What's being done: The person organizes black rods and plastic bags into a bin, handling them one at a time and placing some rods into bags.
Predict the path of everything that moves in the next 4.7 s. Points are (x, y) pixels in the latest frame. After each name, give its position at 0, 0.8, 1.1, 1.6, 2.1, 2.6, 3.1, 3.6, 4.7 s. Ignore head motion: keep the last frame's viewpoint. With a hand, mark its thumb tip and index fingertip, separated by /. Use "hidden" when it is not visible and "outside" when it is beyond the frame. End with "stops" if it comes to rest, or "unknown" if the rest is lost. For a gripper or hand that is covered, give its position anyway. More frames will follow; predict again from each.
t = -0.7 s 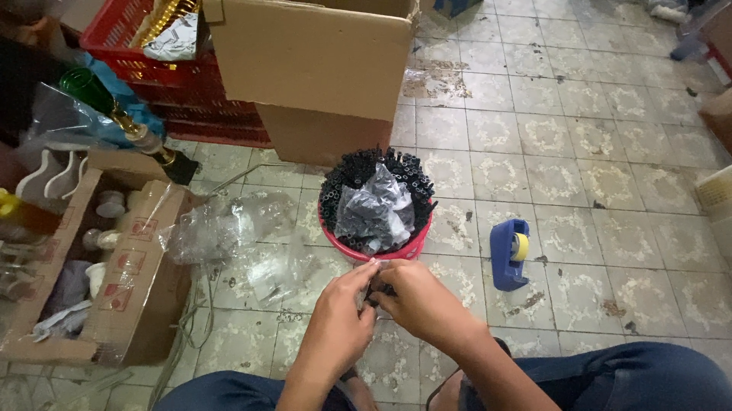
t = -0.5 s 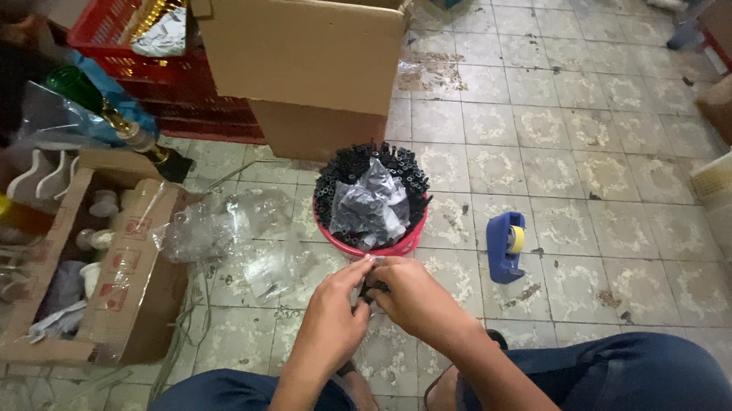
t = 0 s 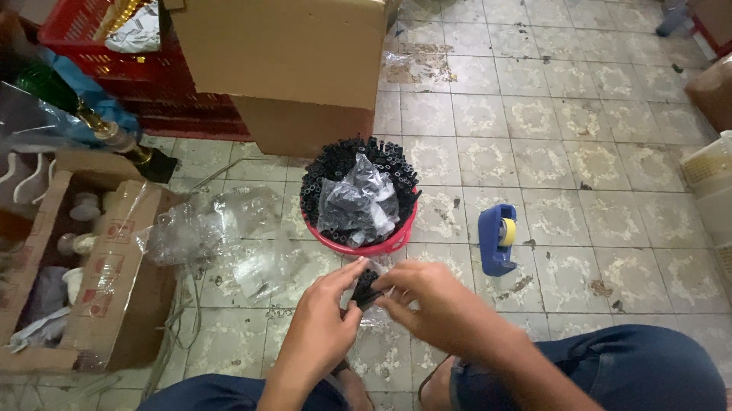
clear plastic bag of black rods: (368, 292) (356, 284) (372, 302) (403, 311) (409, 300) (402, 291) (408, 296) (409, 301) (410, 306)
red bucket filled with black rods and plastic: (360, 200) (367, 201) (372, 217) (366, 223) stops
small bunch of black rods: hidden hidden hidden hidden (425, 227) (539, 215) (467, 267) (532, 196) (437, 306)
left hand: (350, 306)/(368, 259) (333, 297)/(345, 252) (349, 319)/(373, 274) (373, 331)/(407, 287) (387, 318)/(408, 275) (377, 315)/(399, 271) (383, 316)/(403, 270) (388, 317)/(405, 274) (393, 332)/(410, 281)
right hand: (380, 301)/(375, 294) (404, 230)/(408, 232) (397, 265)/(397, 258) (414, 256)/(422, 240) (419, 229)/(419, 221) (592, 206)/(582, 198) (466, 263)/(466, 257) (548, 188)/(544, 183) (449, 328)/(442, 315)

